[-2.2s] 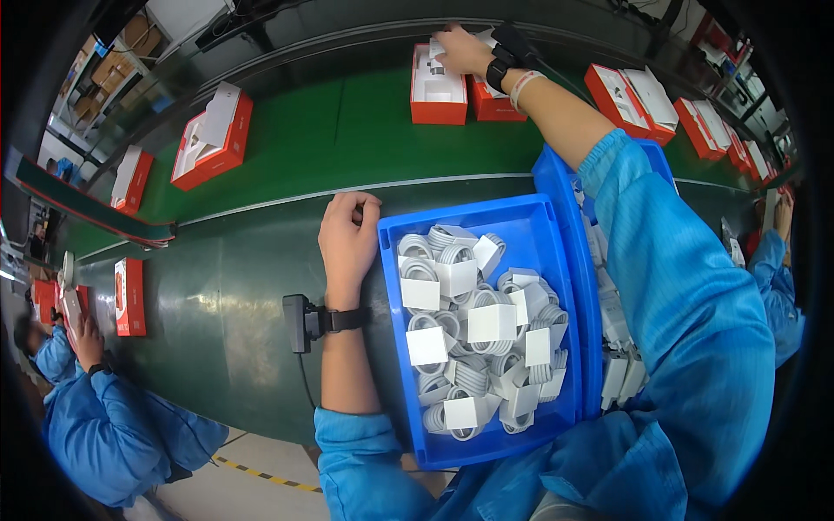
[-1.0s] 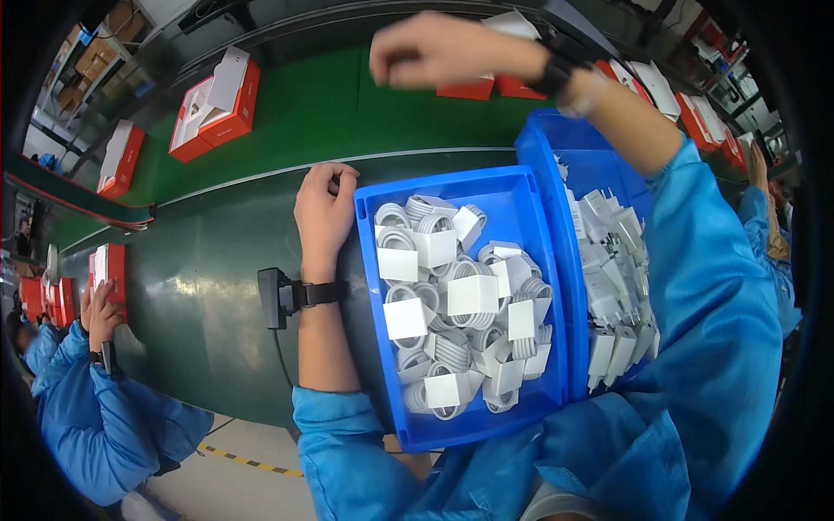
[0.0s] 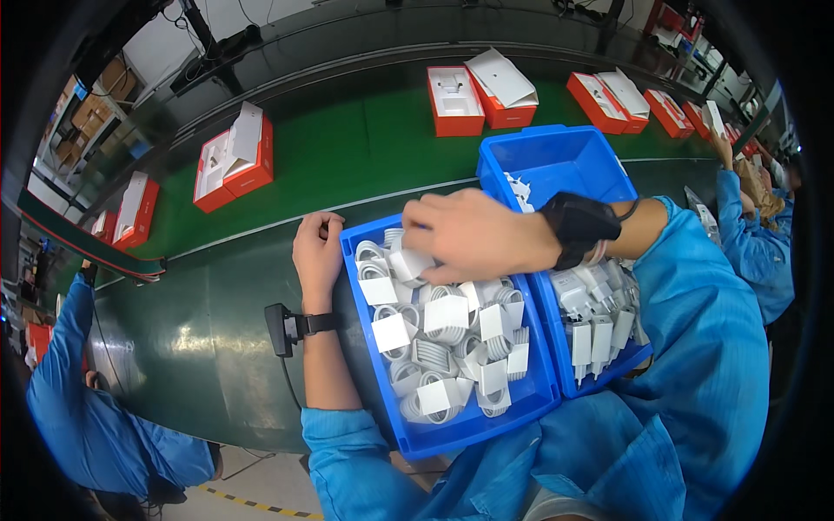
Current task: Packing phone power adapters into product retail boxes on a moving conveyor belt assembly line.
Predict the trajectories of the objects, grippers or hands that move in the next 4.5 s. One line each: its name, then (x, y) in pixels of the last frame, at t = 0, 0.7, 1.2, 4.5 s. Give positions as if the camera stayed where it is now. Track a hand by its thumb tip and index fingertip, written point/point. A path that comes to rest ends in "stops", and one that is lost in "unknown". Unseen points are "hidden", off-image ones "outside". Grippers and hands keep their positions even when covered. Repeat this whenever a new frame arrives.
coiled white cable in paper sleeve: (410, 262) (479, 101) (486, 103) hidden
right hand: (430, 272)/(421, 237) (485, 104)/(481, 85) (498, 113)/(495, 98) (742, 317)/(733, 293)

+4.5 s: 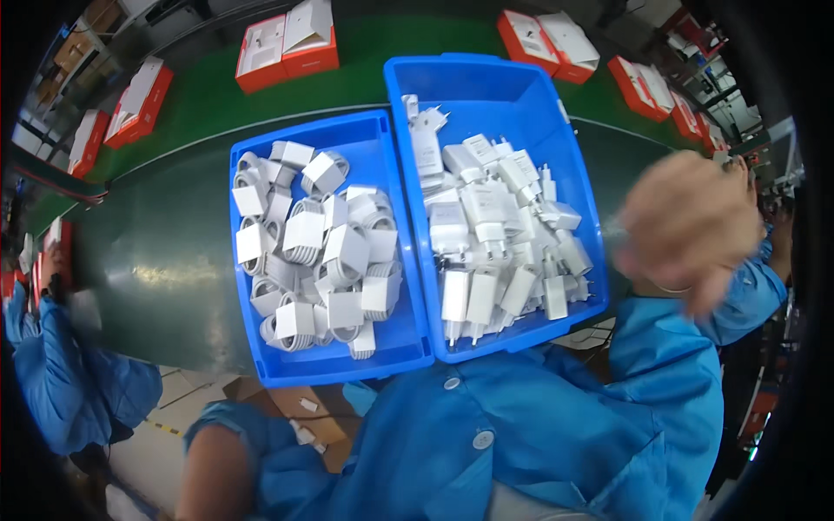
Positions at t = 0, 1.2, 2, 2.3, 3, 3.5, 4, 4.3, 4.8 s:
white power adapter: (483, 211) (483, 211) (483, 211) (442, 229) (308, 22) (309, 29) (274, 1) stops
coiled white cable in paper sleeve: (292, 154) (292, 154) (292, 154) (292, 154) (292, 154) (292, 154) (267, 160) (252, 164) (229, 172)

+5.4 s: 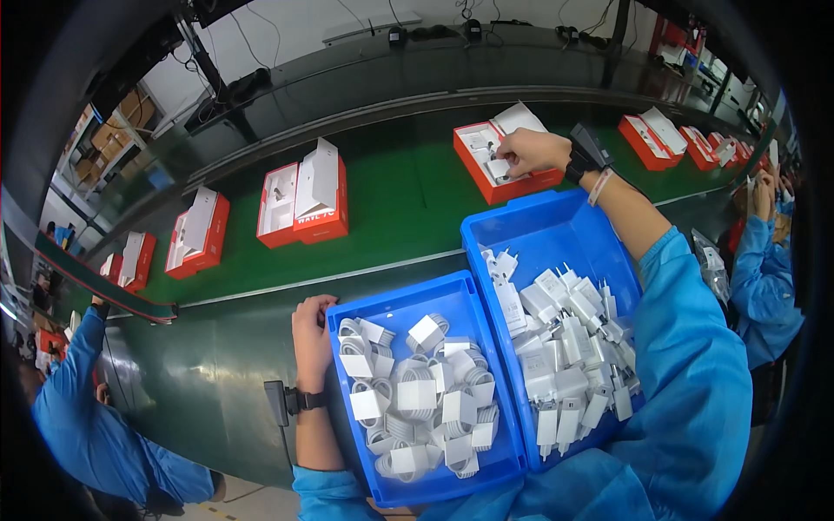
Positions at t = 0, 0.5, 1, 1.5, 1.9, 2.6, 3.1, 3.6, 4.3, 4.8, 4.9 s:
coiled white cable in paper sleeve: (498, 167) (507, 166) (520, 162) (560, 160) (560, 160) (560, 160) (560, 160) (560, 160) hidden hidden hidden
white power adapter: (490, 262) (490, 262) (490, 262) (490, 262) (490, 262) (485, 255) (493, 226) (488, 179) (446, 134) (410, 142) (408, 143)
right hand: (512, 174)/(505, 159) (502, 170)/(514, 164) (513, 160)/(514, 158) (509, 306)/(497, 288) (523, 325)/(508, 288) (497, 265)/(484, 243) (493, 245)/(468, 219) (488, 203)/(461, 171) (444, 126)/(425, 120) (406, 156)/(401, 125) (409, 160)/(402, 130)

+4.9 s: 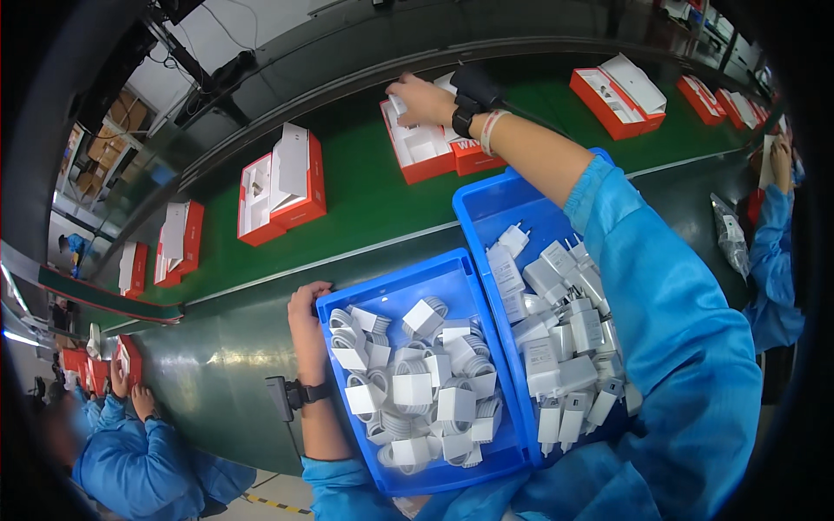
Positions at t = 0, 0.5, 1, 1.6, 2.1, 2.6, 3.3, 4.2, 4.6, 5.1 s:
white power adapter: (397, 106) (419, 106) (441, 109) (441, 109) (441, 109) (441, 109) (441, 109) (441, 109) hidden hidden
coiled white cable in paper sleeve: (424, 317) (424, 317) (424, 317) (464, 113) (491, 129) (505, 127) (535, 124) (535, 124) hidden hidden
white power adapter: (512, 240) (512, 240) (512, 240) (512, 240) (512, 240) (512, 240) (510, 249) (432, 297) (414, 148) (403, 106)
right hand: (403, 123)/(392, 91) (418, 112)/(425, 101) (380, 284)/(368, 280) (466, 116)/(454, 90) (500, 126)/(497, 121) (483, 117)/(484, 117) (522, 268)/(497, 247) (431, 282)/(396, 307) (405, 120)/(398, 143) (391, 98)/(390, 86)

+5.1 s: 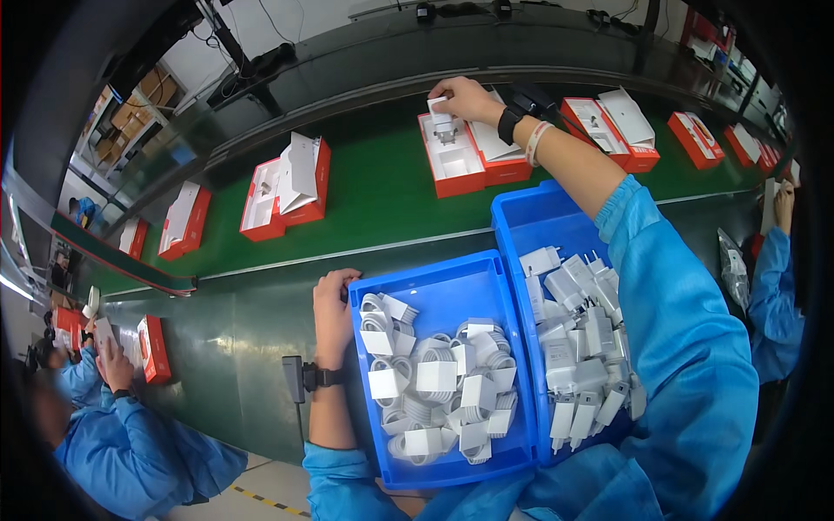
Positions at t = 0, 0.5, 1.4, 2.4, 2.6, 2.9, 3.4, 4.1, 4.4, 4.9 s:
white power adapter: (442, 116) (455, 121) (484, 118) (507, 110) (514, 115) (520, 113) (535, 111) (551, 111) (553, 113) (556, 121)
open orange retail box with white insert: (451, 154) (451, 154) (451, 154) (451, 154) (451, 154) (451, 154) (451, 154) (451, 154) (451, 154) (609, 135)
left hand: (359, 287)/(357, 276) (358, 289)/(354, 277) (359, 290)/(354, 275) (360, 290)/(355, 276) (358, 290)/(353, 275) (357, 291)/(351, 276) (358, 291)/(352, 275) (349, 294)/(346, 278) (347, 294)/(344, 278) (344, 299)/(340, 282)
right hand: (432, 107)/(431, 95) (455, 113)/(447, 107) (487, 108)/(476, 103) (509, 101)/(501, 95) (515, 106)/(507, 102) (522, 104)/(514, 100) (538, 102)/(532, 100) (551, 114)/(548, 98) (553, 120)/(549, 104) (562, 124)/(561, 119)

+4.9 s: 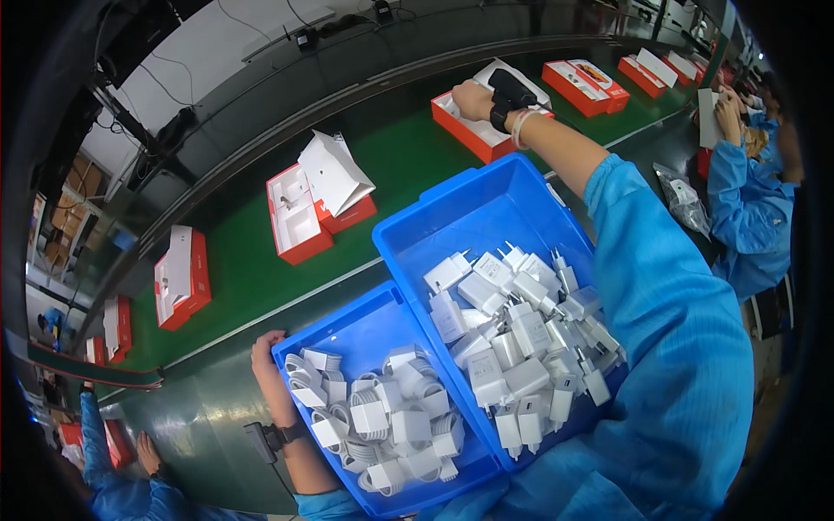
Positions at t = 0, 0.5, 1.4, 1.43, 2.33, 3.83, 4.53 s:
white power adapter: (457, 107) hidden hidden hidden (510, 93) (510, 93) hidden
open orange retail box with white insert: (473, 128) (495, 123) (536, 114) (541, 114) (548, 107) (558, 103) hidden
left hand: (287, 350)/(279, 335) (290, 344)/(281, 329) (279, 349)/(275, 335) (277, 350)/(274, 336) (273, 349)/(272, 343) (270, 346)/(268, 340) (281, 352)/(275, 338)
right hand: (464, 108)/(463, 103) (489, 99)/(484, 96) (514, 97)/(510, 91) (513, 97)/(510, 91) (527, 100)/(529, 92) (549, 101)/(550, 105) (508, 175)/(488, 163)

